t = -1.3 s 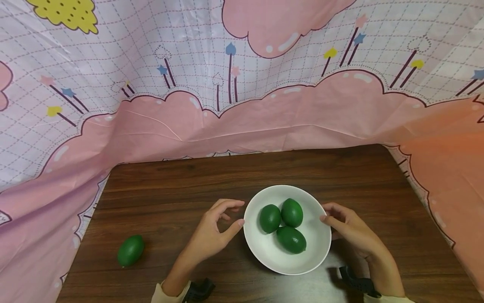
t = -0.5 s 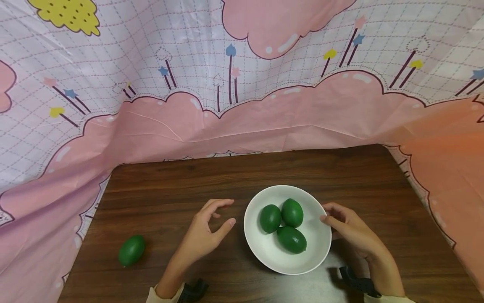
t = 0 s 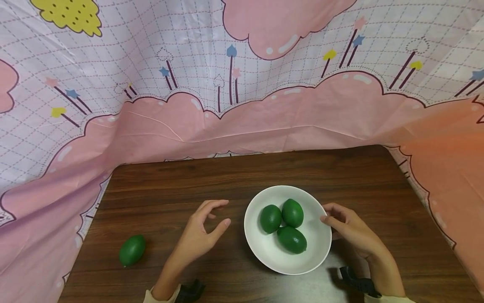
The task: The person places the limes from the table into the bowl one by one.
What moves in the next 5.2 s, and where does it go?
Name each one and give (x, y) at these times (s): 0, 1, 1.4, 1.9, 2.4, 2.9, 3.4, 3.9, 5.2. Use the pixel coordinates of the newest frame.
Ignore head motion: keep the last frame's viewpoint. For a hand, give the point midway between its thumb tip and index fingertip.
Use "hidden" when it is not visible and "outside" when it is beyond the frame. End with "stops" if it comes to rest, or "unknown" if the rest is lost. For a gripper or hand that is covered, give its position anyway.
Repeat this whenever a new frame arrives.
left hand: (233, 210) (228, 211) (226, 213) (224, 213) (220, 213) (213, 212) (209, 212) (204, 213) (194, 214)

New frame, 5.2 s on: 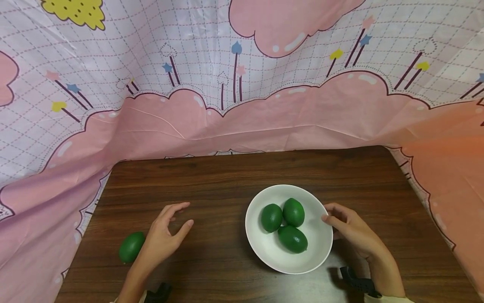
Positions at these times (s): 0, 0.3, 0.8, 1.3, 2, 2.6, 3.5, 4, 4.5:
left hand: (195, 212) (193, 212) (187, 213) (181, 216) (175, 217) (172, 219) (159, 222) (143, 227) (138, 234)

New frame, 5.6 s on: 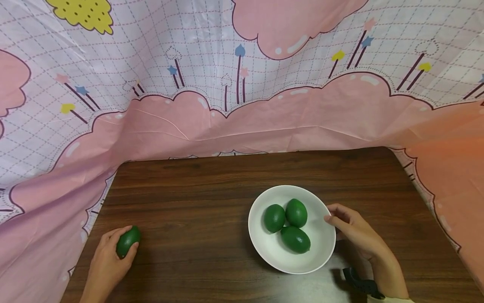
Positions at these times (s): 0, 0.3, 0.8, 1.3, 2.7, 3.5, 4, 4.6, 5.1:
green lime: (129, 242) (128, 241) (129, 240) (130, 240) (149, 234) (160, 227) (164, 226) (163, 224) (167, 222)
left hand: (140, 234) (140, 234) (141, 233) (142, 234) (154, 225) (163, 221) (168, 220) (165, 218) (169, 216)

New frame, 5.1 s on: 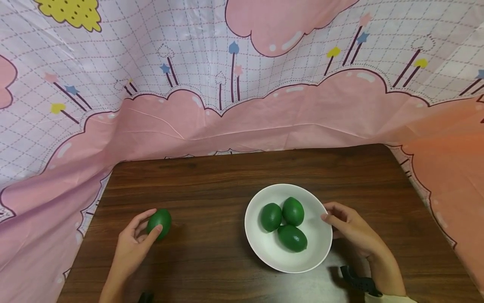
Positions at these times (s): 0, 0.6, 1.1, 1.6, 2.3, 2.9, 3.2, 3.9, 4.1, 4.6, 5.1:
green lime: (159, 225) (168, 223) (173, 221) (179, 221) (185, 221) (191, 220) (194, 219) (201, 217) (205, 218) (207, 216) (212, 217)
left hand: (165, 217) (173, 216) (178, 215) (184, 216) (189, 216) (195, 215) (199, 214) (205, 213) (209, 213) (212, 210) (217, 210)

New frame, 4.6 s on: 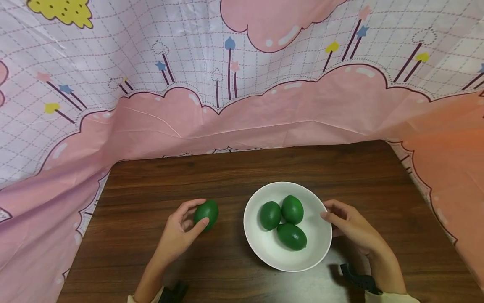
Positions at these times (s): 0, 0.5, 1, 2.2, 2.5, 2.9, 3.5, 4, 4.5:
green lime: (206, 215) (210, 216) (216, 214) (233, 214) (236, 214) (239, 213) (246, 214) (250, 214) (254, 217)
left hand: (210, 210) (215, 210) (221, 209) (239, 209) (241, 208) (244, 208) (252, 209) (257, 211) (263, 216)

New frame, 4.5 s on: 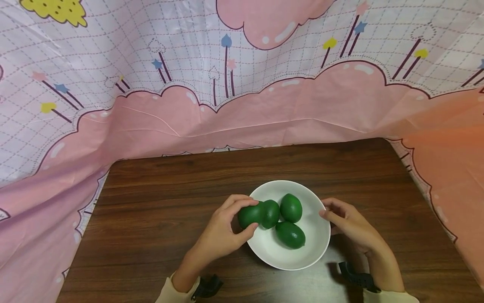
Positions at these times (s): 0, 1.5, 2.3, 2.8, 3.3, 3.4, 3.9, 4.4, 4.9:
green lime: (252, 216) (265, 233) (267, 235) (267, 238) stops
left hand: (261, 215) (276, 234) (278, 237) (277, 232) (271, 225) (271, 225) (266, 220) (263, 216) (258, 211)

